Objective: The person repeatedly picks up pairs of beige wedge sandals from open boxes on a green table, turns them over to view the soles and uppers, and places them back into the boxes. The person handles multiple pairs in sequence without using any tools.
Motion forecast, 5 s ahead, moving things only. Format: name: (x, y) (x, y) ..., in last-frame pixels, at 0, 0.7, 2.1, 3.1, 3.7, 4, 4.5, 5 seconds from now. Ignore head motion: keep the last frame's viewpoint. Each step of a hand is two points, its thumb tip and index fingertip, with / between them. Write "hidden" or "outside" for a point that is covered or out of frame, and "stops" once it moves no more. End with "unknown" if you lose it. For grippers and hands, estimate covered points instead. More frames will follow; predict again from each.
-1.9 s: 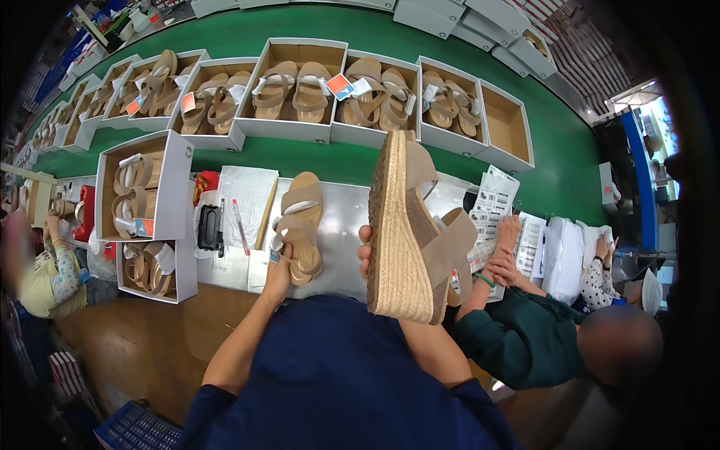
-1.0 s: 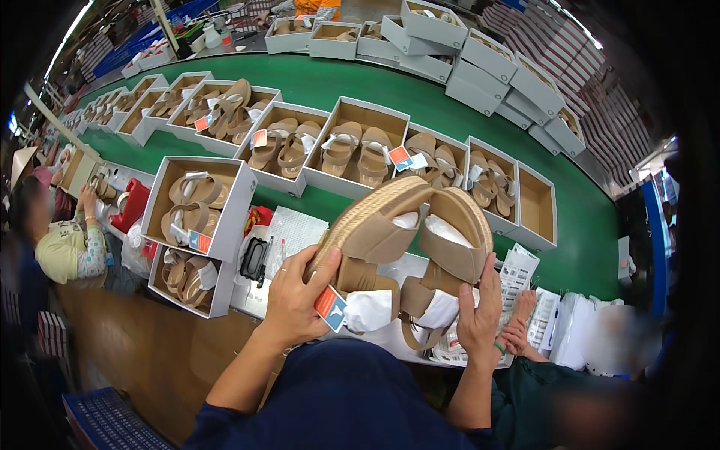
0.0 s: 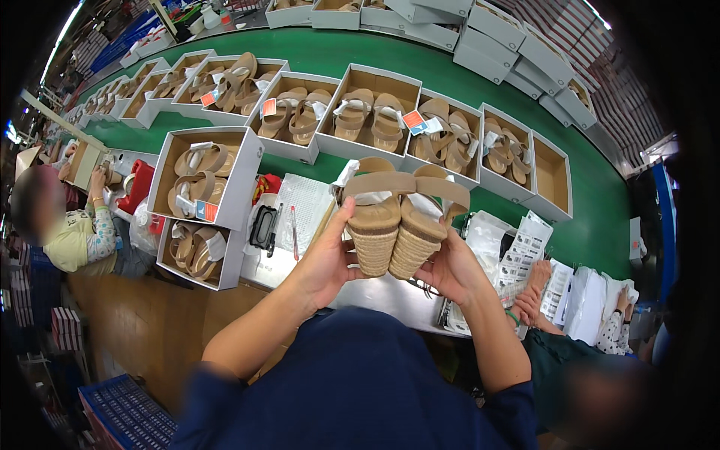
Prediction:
beige wedge sandal with hang tag: (374, 219) (352, 209) (552, 181) stops
beige wedge sandal: (425, 223) (426, 214) (561, 180) (566, 180) (566, 180) (566, 180) hidden hidden
beige wedge sandal with hang tag: (496, 147) (496, 147) (496, 147) (405, 199) (358, 263) (351, 267) (335, 260) (320, 254)
beige wedge sandal: (518, 156) (518, 156) (518, 156) (474, 218) (431, 253) (432, 258) (439, 265) (415, 252)
left hand: (345, 197)/(376, 213) (293, 217)/(357, 194) (433, 253)/(440, 227) (418, 169)/(418, 151) (327, 236)/(375, 239) (313, 248)/(366, 253) (283, 247)/(317, 234) (295, 249)/(299, 219)
right hand: (442, 216)/(415, 223) (492, 242)/(477, 232) (573, 169)/(575, 170) (483, 245)/(474, 229) (430, 262)/(393, 262) (420, 272)/(388, 275) (447, 273)/(404, 271) (442, 250)/(440, 225)

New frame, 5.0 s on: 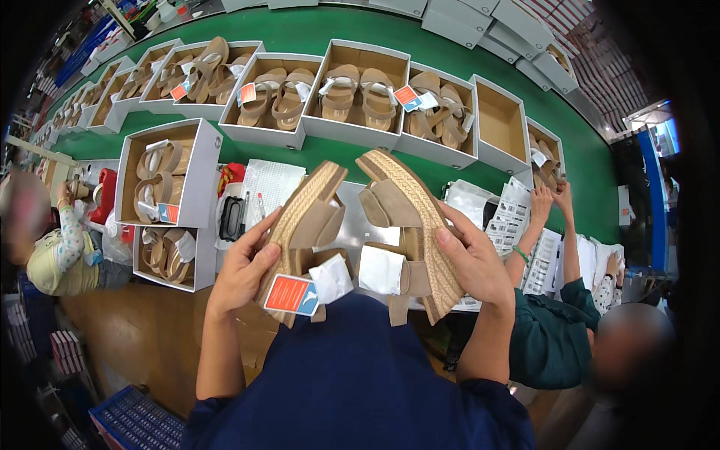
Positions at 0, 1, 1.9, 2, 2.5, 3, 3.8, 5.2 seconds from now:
beige wedge sandal with hang tag: (304, 242) (287, 190) (337, 210) (338, 227) (315, 233) (301, 260) (249, 280) (284, 312)
beige wedge sandal: (407, 236) (487, 187) (395, 208) (410, 224) (400, 215) (402, 243) (341, 244) (329, 248)
pointed wooden stick: (293, 203) (293, 203) (293, 203) (293, 203) (293, 203) (293, 203) (293, 203) (305, 190)
left hand: (277, 245)/(278, 211) (249, 209)/(225, 194) (289, 234)/(321, 211) (266, 244)/(315, 211) (278, 220)/(333, 228) (250, 256)/(304, 262) (251, 255)/(291, 239) (205, 299)/(246, 266)
right hand: (437, 233)/(431, 204) (477, 218)/(508, 200) (413, 242)/(378, 214) (423, 246)/(383, 218) (419, 219)/(360, 226) (419, 231)/(355, 253) (361, 239)/(357, 249) (297, 197)/(300, 199)

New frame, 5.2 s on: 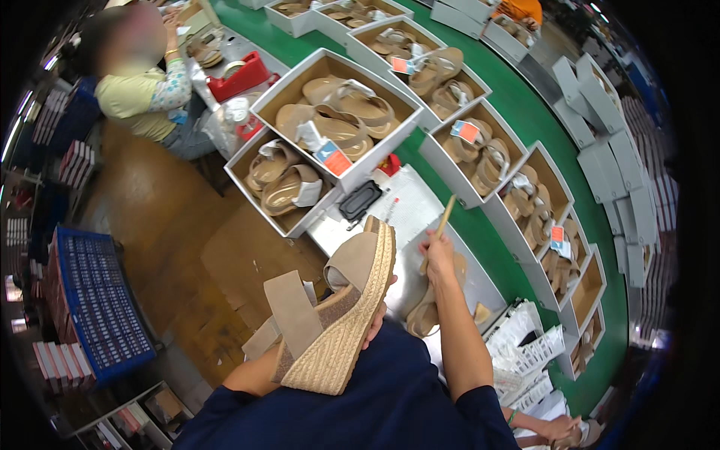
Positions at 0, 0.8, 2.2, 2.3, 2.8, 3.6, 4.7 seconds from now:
beige wedge sandal with hang tag: (335, 309) (396, 324) (376, 292) (379, 287) (381, 286) (388, 300) (379, 294)
pointed wooden stick: (439, 231) (601, 354) (462, 310) (462, 307) (463, 299) stops
left hand: (331, 279)/(396, 278) (400, 314)/(412, 339) (396, 268)/(442, 262) (398, 267)/(444, 260) (399, 266)/(447, 258) (401, 282)/(409, 297) (387, 271)/(407, 294)
right hand: (427, 230)/(426, 232) (630, 379)/(600, 372) (437, 331)/(446, 319) (430, 331)/(437, 318) (438, 304)/(429, 307) (412, 369)/(418, 357) (440, 314)/(448, 297)

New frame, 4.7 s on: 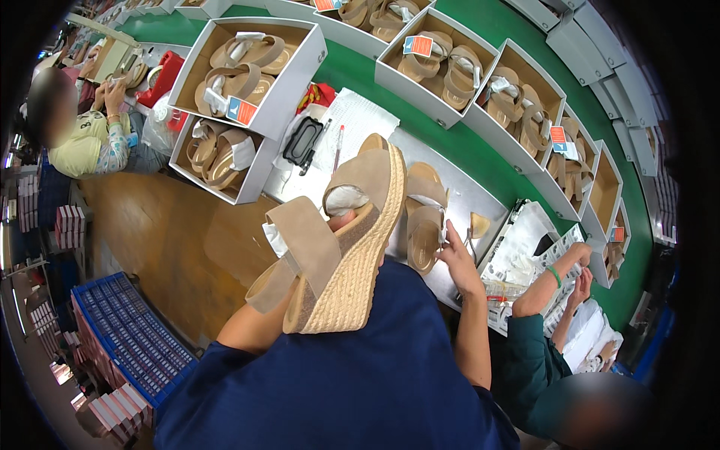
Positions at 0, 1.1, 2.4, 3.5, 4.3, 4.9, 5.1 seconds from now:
beige wedge sandal with hang tag: (343, 238) (410, 187) (453, 145) (419, 179) (426, 213) (422, 198) (418, 196)
beige wedge sandal: (425, 216) (504, 230) (532, 176) (500, 205) hidden hidden hidden
left hand: (343, 209)/(379, 230) (388, 198)/(386, 147) (407, 163)/(433, 152) (398, 209)/(396, 129) (397, 232)/(395, 179) (394, 227)/(387, 163) (390, 223)/(384, 161)
right hand: (435, 244)/(443, 222) (525, 238)/(531, 203) (531, 236)/(514, 203) (499, 231)/(504, 191) (517, 212)/(485, 194) (417, 251)/(426, 222) (410, 254)/(416, 225)

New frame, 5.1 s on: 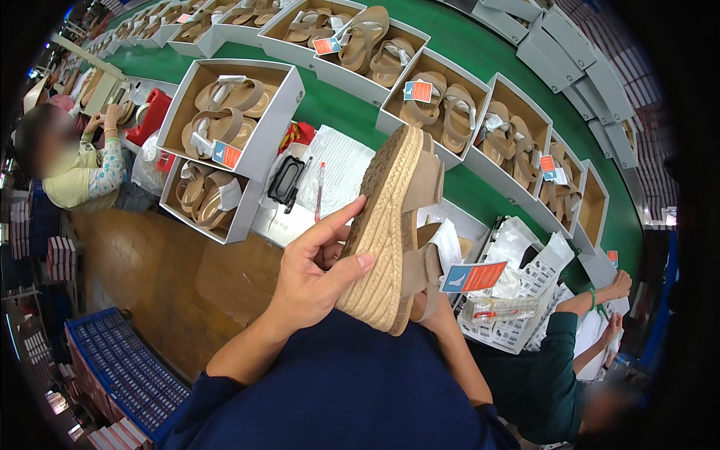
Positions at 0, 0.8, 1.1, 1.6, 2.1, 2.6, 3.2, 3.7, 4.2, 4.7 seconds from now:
beige wedge sandal with hang tag: (394, 231) (382, 219) (366, 212) (356, 191) (407, 203) (363, 208) (378, 208) (377, 224) (342, 220) (320, 272)
beige wedge sandal: hidden hidden hidden (401, 237) (493, 200) (483, 232) (486, 235) (481, 242) (437, 233) (225, 260)
left hand: (369, 258)/(360, 200) (356, 243)/(344, 191) (340, 223)/(322, 182) (317, 203)/(345, 190) (366, 204)/(378, 177) (367, 202)/(412, 193) (345, 199)/(417, 215) (321, 242)/(316, 146) (308, 235)/(356, 187) (263, 238)/(310, 229)
right hand: (395, 283)/(399, 255) (397, 289)/(394, 266) (398, 292)/(406, 262) (416, 236)/(411, 230) (497, 252)/(473, 223) (500, 251)/(454, 222) (499, 255)/(443, 234) (488, 300)/(482, 236) (437, 298)/(433, 259) (390, 303)/(407, 258)

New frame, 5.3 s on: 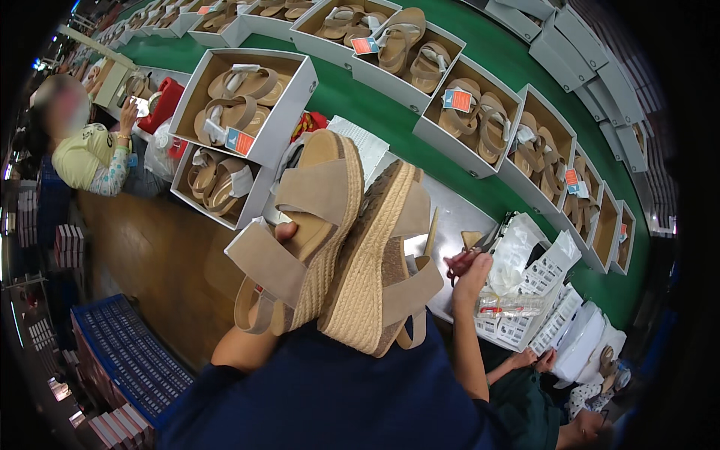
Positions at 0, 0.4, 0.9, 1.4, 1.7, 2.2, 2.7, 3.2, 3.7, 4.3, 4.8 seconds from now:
beige wedge sandal with hang tag: (306, 231) (310, 232) (305, 234) (304, 234) (302, 235) (301, 240) (295, 252) (296, 258) (269, 249) (233, 261) (229, 256)
beige wedge sandal: (380, 261) (377, 261) (373, 261) (372, 262) (369, 262) (368, 281) (366, 282) (362, 288) (338, 268) (298, 253) (298, 247)
red-handled thread snips: (467, 256) (420, 289) (400, 281) (398, 275) (393, 274) (432, 248) (397, 236) (391, 244) (392, 198) (404, 250) hidden
left hand: (282, 221)/(330, 217) (276, 222)/(324, 217) (271, 225)/(319, 219) (273, 224)/(320, 217) (277, 223)/(324, 215) (285, 224)/(340, 222) (280, 232)/(334, 232) (285, 237)/(337, 239) (258, 246)/(301, 234) (232, 250)/(268, 228) (216, 252)/(258, 225)
right hand: (478, 255)/(470, 256) (427, 312)/(440, 283) (414, 304)/(421, 280) (413, 297)/(422, 275) (410, 296)/(416, 272) (431, 258)/(435, 232) (369, 263)/(392, 253) (375, 273)/(381, 257) (382, 210)/(378, 220) (356, 190)/(354, 175) (345, 180)/(342, 172)

